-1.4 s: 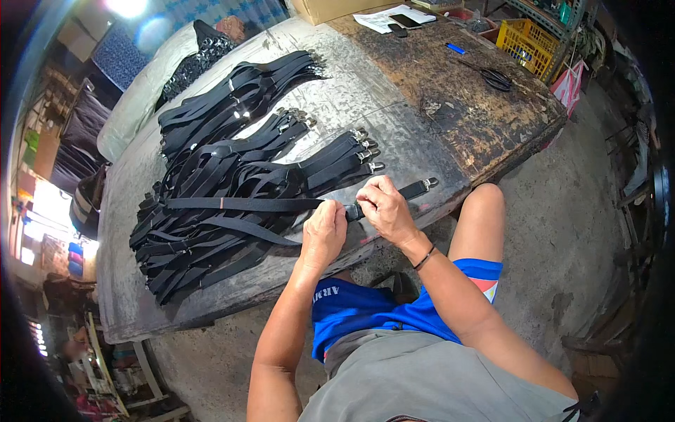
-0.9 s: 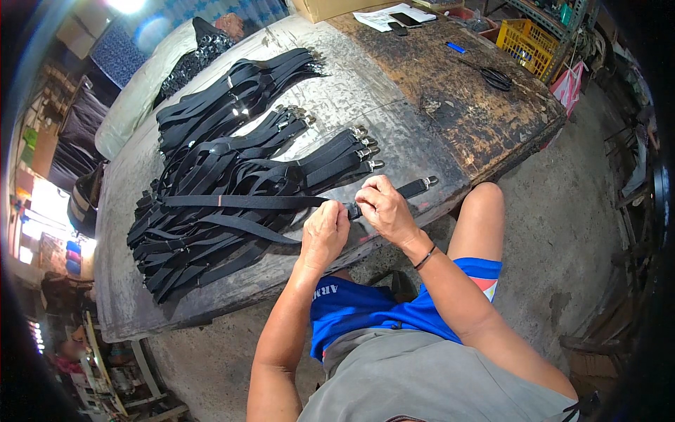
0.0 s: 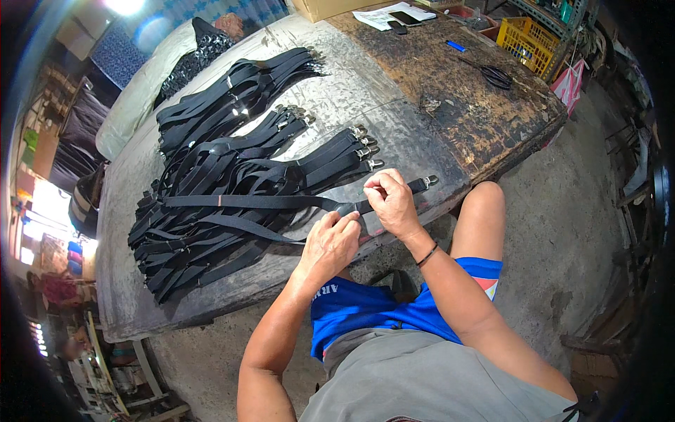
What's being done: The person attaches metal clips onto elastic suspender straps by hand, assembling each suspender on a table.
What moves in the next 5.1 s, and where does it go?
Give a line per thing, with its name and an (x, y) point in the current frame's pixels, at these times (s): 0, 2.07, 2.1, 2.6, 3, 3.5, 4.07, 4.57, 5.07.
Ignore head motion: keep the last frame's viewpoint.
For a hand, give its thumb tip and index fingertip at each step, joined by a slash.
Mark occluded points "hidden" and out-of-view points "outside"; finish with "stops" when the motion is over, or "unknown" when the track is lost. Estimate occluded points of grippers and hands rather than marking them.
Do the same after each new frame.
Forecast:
black Y-shaped suspender with metal clips: (340, 209) (342, 209) (342, 210) (340, 212) (340, 212) (340, 212) (318, 215) stops
small metal piece: (374, 189) (481, 149) (481, 151) (485, 149) (500, 153) (512, 151) (479, 147) (466, 146) (470, 147)
left hand: (355, 235)/(354, 230) (353, 199)/(341, 195) (353, 200)/(340, 196) (368, 163)/(364, 166) (414, 147)/(406, 149) (433, 214)/(419, 208) (344, 226)/(329, 205) (345, 226)/(329, 205) (345, 226)/(333, 209)
right hand: (367, 188)/(369, 185) (489, 153)/(488, 151) (488, 153)/(487, 152) (491, 152)/(490, 150) (506, 157)/(506, 154) (517, 156)/(515, 154) (485, 152)/(483, 148) (474, 149)/(472, 147) (476, 150)/(475, 147)

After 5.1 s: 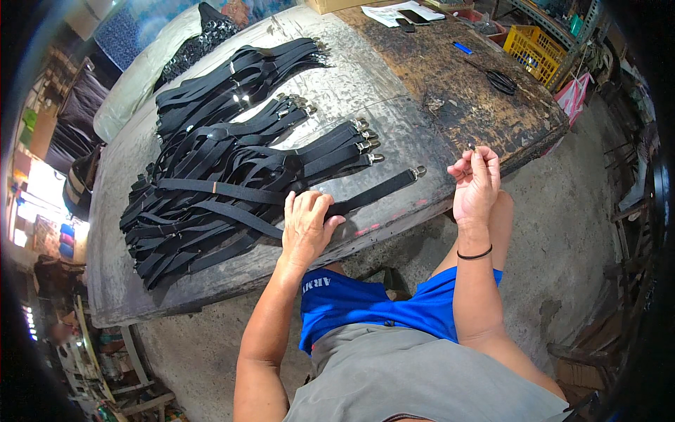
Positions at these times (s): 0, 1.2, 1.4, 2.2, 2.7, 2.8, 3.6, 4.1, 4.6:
black Y-shaped suspender with metal clips: (319, 209) (321, 212) (320, 212) (316, 215) (318, 217) (321, 215) (310, 221) stops
small metal piece: (471, 148) (471, 148) (471, 149) (472, 147) (500, 130) hidden hidden hidden hidden
left hand: (341, 219)/(329, 201) (332, 217)/(334, 204) (333, 219)/(338, 201) (329, 214)/(325, 203) (321, 219)/(320, 210) (322, 218)/(323, 209) (319, 222)/(311, 214) (331, 220)/(321, 211) (332, 220)/(322, 210)
right hand: (477, 151)/(477, 149) (477, 152)/(476, 150) (476, 152)/(475, 150) (478, 152)/(477, 149) (502, 127)/(501, 124) (501, 135)/(499, 133) (495, 147)/(494, 144) (351, 192)/(346, 189) (339, 207)/(338, 202)

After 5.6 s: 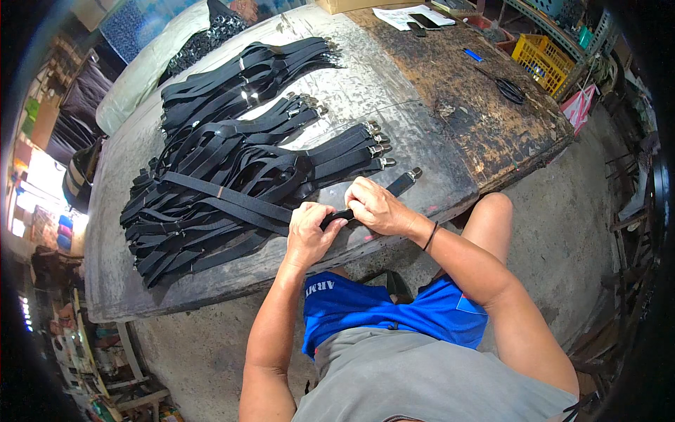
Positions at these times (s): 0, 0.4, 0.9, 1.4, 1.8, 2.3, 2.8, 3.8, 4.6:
right hand: (353, 204)/(352, 202) (357, 201)/(356, 200) (356, 200)/(352, 195) (352, 215)/(348, 207) (362, 186)/(361, 188) (348, 210)/(348, 206) (348, 215)/(347, 207) (348, 214)/(346, 207) (346, 209)/(344, 205)

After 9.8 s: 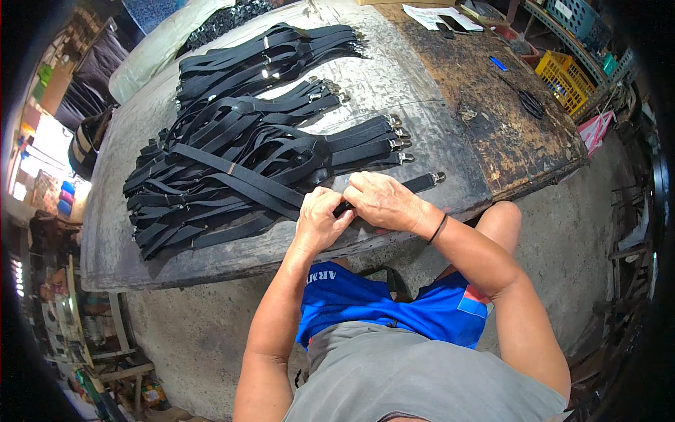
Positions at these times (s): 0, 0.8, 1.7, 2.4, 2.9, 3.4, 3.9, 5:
right hand: (355, 204)/(355, 197) (377, 172)/(374, 176) (361, 202)/(358, 198) (362, 193)/(364, 186) (357, 199)/(356, 194) (365, 178)/(365, 172) (355, 198)/(355, 192) (392, 201)/(391, 195)

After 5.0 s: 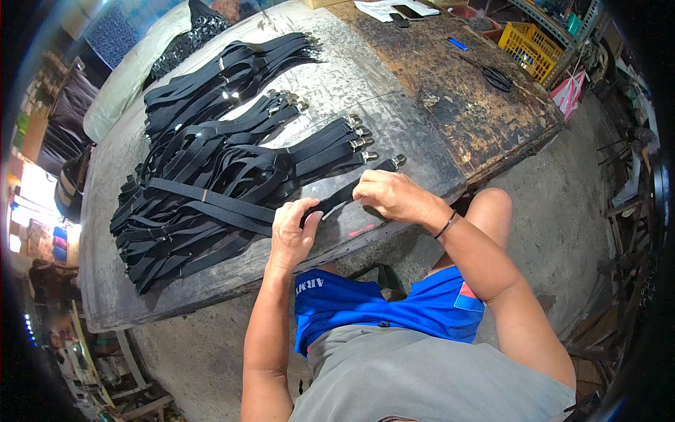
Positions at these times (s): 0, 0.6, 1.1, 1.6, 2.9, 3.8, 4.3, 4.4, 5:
black Y-shaped suspender with metal clips: (307, 215) (308, 218) (307, 219) (306, 218) (295, 210) (296, 206) (299, 214) stops
left hand: (317, 215)/(315, 202) (323, 219)/(316, 207) (323, 219)/(317, 207) (323, 218)/(314, 207) (307, 209)/(299, 195) (284, 199)/(295, 192) (315, 211)/(309, 201) (315, 210)/(310, 206) (310, 210)/(309, 211)
right hand: (362, 202)/(360, 197) (325, 205)/(325, 198) (329, 212)/(322, 204) (335, 180)/(334, 177) (346, 180)/(341, 166) (334, 198)/(331, 181) (342, 182)/(353, 179) (342, 183)/(352, 180) (334, 187)/(346, 180)

